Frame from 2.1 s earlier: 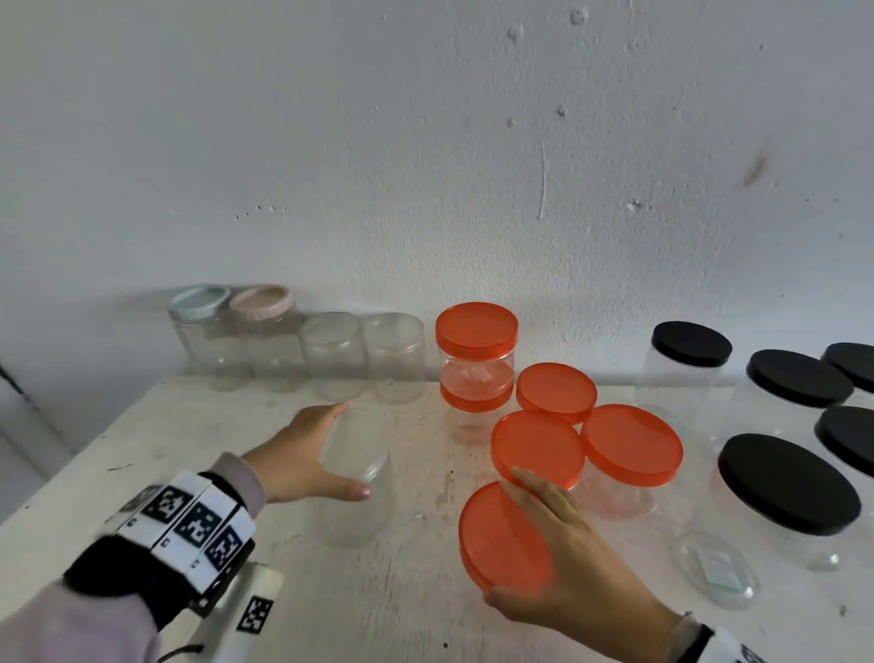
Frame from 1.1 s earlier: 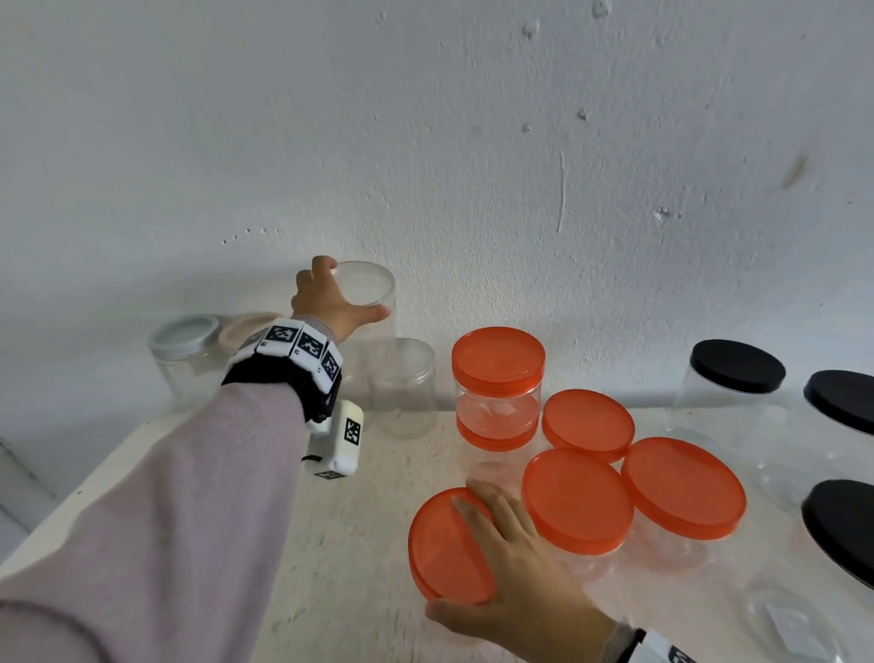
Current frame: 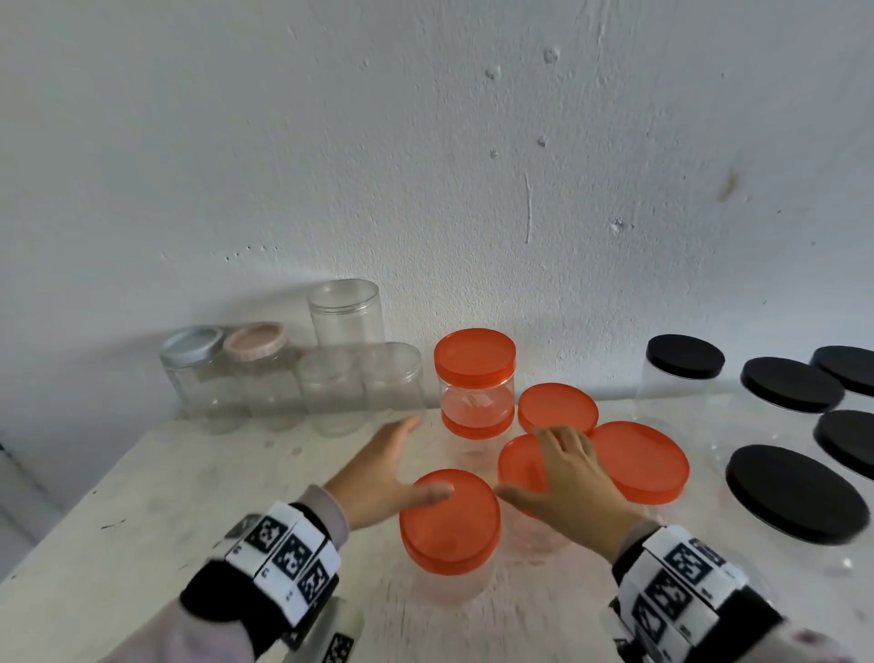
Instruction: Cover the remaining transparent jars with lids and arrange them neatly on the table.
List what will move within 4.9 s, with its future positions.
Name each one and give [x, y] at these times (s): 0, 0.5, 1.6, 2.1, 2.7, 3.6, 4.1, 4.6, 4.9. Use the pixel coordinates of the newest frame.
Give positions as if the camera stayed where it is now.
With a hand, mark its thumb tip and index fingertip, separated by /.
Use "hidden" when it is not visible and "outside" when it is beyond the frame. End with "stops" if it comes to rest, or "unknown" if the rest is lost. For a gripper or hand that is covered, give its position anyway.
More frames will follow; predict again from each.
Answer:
jar with orange lid: [451, 537] [456, 536] [457, 534] [370, 525] [362, 524] [364, 523] stops
jar with orange lid: [533, 485] [542, 477] [559, 376] [567, 371] stops
jar with orange lid: [475, 375] [475, 375] [475, 375] [475, 375] [477, 374] [460, 344] [458, 341] stops
jar with orange lid: [477, 435] [477, 435] [477, 435] [477, 435] [475, 432] [456, 397] stops
left hand: [457, 490]/[422, 409] [482, 565]/[432, 457] [481, 561]/[430, 457] [394, 547]/[343, 457] [383, 551]/[339, 458] [386, 554]/[338, 457] [387, 555]/[340, 457] [388, 551]/[340, 457] [396, 552]/[339, 459]
right hand: [492, 481]/[529, 417] [512, 495]/[556, 418] [534, 375]/[582, 330] [501, 426]/[520, 388] [448, 438]/[516, 408] [432, 399]/[497, 367] [433, 394]/[491, 365] [439, 415]/[483, 367] [595, 422]/[611, 387]

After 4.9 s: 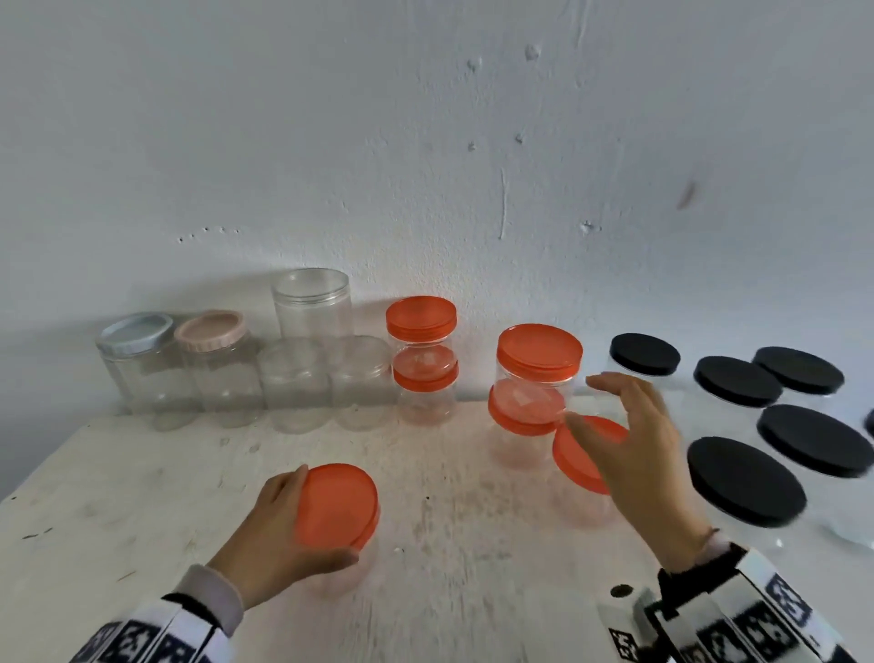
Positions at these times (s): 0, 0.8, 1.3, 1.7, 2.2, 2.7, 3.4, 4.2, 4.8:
jar with orange lid: [336, 522] [597, 416] [629, 411] [627, 413] stops
jar with orange lid: [537, 370] [537, 370] [537, 370] [537, 370] [537, 370] [528, 369] [499, 339] stops
jar with orange lid: [524, 431] [524, 431] [524, 431] [524, 431] [524, 431] [525, 430] [498, 393] [494, 389] [492, 386]
jar with orange lid: [587, 472] [587, 472] [587, 472] [587, 472] [587, 472] [587, 472] [587, 472] [587, 472] [606, 481]
tall jar with black lid: [731, 506] [716, 519] [716, 520] [718, 520] [715, 517] [712, 517] [718, 502] [721, 508] [721, 515]
left hand: [366, 551]/[304, 456] [631, 444]/[552, 342] [675, 427]/[587, 349] [674, 422]/[582, 357] [538, 393]/[500, 380] [548, 435]/[482, 392] [522, 392]/[459, 367] [496, 389]/[459, 378] [616, 500]/[582, 421]
right hand: [567, 416]/[583, 382] [688, 480]/[712, 448] [686, 482]/[710, 445] [689, 482]/[711, 445] [688, 484]/[710, 447] [686, 503]/[704, 462] [696, 465]/[700, 467] [697, 462]/[705, 469] [690, 505]/[704, 456]

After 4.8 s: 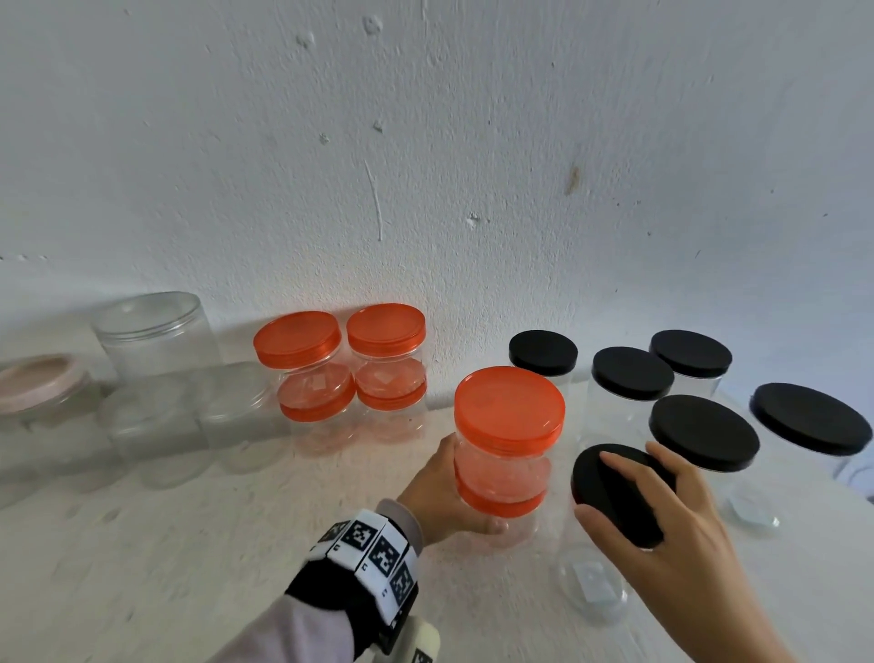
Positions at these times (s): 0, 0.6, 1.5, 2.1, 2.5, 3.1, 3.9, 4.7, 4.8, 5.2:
jar with orange lid: [507, 431] [472, 368] [461, 336] stops
jar with orange lid: [501, 502] [473, 427] [462, 391] [464, 382] stops
tall jar with black lid: [610, 530] [613, 520] [617, 506] [606, 516] [559, 505] [440, 449] stops
tall jar with black lid: [544, 369] [544, 369] [544, 369] [544, 369] [544, 369] [537, 384] [516, 346] [544, 328] stops
tall jar with black lid: [696, 454] [696, 454] [696, 454] [696, 454] [696, 454] [696, 454] [696, 454] [696, 454] [676, 465] [576, 448]
left hand: [512, 523]/[480, 434] [495, 437]/[437, 391] [468, 397]/[435, 399] [547, 484]/[546, 427] [569, 527]/[552, 427] [459, 457]/[428, 394] stops
right hand: [575, 526]/[590, 467] [577, 537]/[585, 468] [587, 502]/[594, 451] [574, 525]/[593, 454] [557, 481]/[549, 419] [513, 362]/[549, 334] [501, 339]/[529, 313] [633, 402]/[664, 362] [653, 436]/[694, 394] [549, 437]/[577, 382]

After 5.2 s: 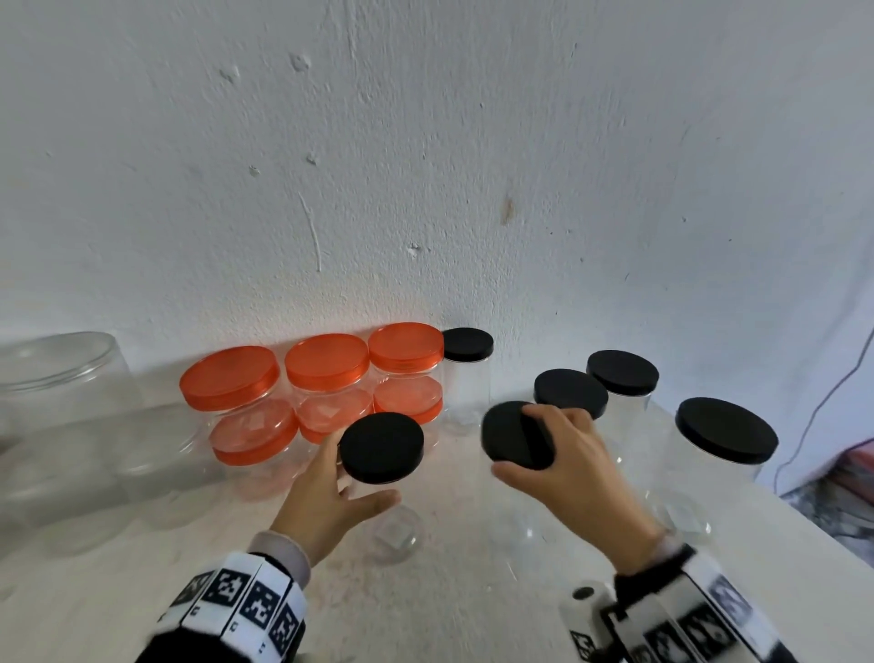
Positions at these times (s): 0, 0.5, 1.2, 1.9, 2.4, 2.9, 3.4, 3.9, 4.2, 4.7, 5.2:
tall jar with black lid: [386, 485] [385, 483] [387, 480] [388, 476] [388, 477] [390, 478] [392, 470] [393, 467] [393, 469] [393, 478] [482, 420]
tall jar with black lid: [569, 403] [569, 403] [534, 396] [511, 364] [519, 348] stops
tall jar with black lid: [620, 399] [620, 399] [620, 399] [620, 399] [620, 399] [608, 399] [572, 355] [555, 353] [552, 352] [573, 336] [573, 336]
tall jar with black lid: [518, 474] [461, 436] [465, 434] [465, 434] [465, 434] [465, 434] [465, 434] [465, 434] [465, 434] [463, 436] [543, 401]
left hand: [403, 496]/[370, 426] [403, 495]/[369, 427] [405, 496]/[368, 422] [405, 495]/[362, 416] [404, 498]/[365, 423] [403, 497]/[364, 424] [404, 494]/[365, 420] [405, 496]/[363, 420] [407, 496]/[367, 423] [411, 492]/[368, 421] [503, 418]/[457, 376]
right hand: [491, 466]/[517, 407] [444, 422]/[467, 377] [521, 385]/[550, 356] [504, 349]/[526, 330] [530, 331]/[553, 305] [591, 382]/[625, 366] [560, 341]/[583, 328] [551, 340]/[562, 332] [571, 339]/[571, 308] [436, 428]/[464, 376] [524, 385]/[558, 351]

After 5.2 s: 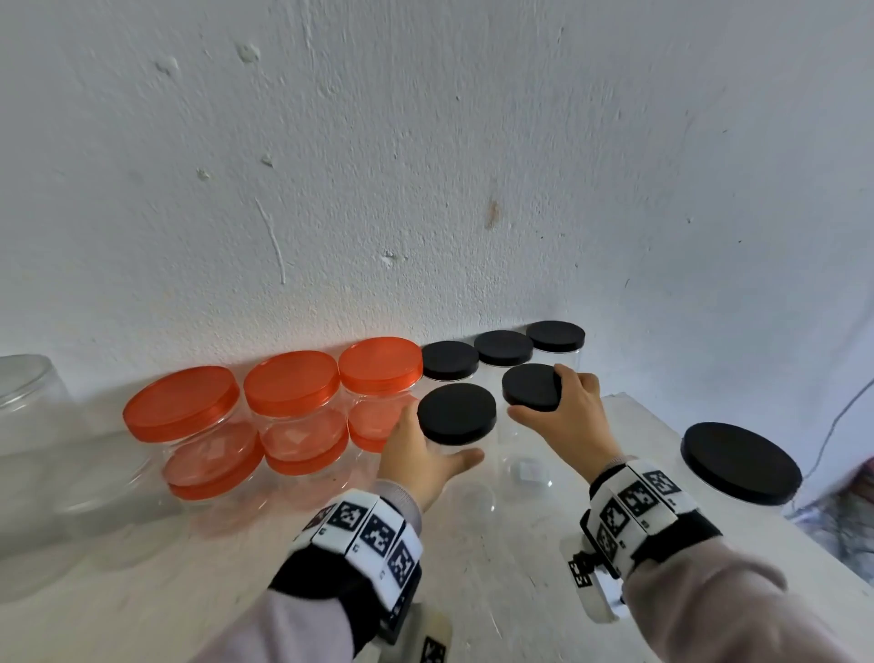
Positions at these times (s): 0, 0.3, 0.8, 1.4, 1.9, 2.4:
tall jar with black lid: [460, 448] [464, 435] [474, 433] stops
tall jar with black lid: [728, 493] [728, 493] [728, 493] [713, 503] [616, 424] [588, 405]
left hand: [483, 447]/[435, 397] [488, 430]/[441, 385] [496, 427]/[442, 382] [479, 427]/[428, 383] [479, 404]/[442, 376] [478, 405]/[445, 381]
right hand: [509, 407]/[549, 367] [514, 400]/[546, 361] [522, 399]/[560, 349] [692, 480]/[735, 441] [605, 409]/[626, 376] [578, 386]/[592, 359]

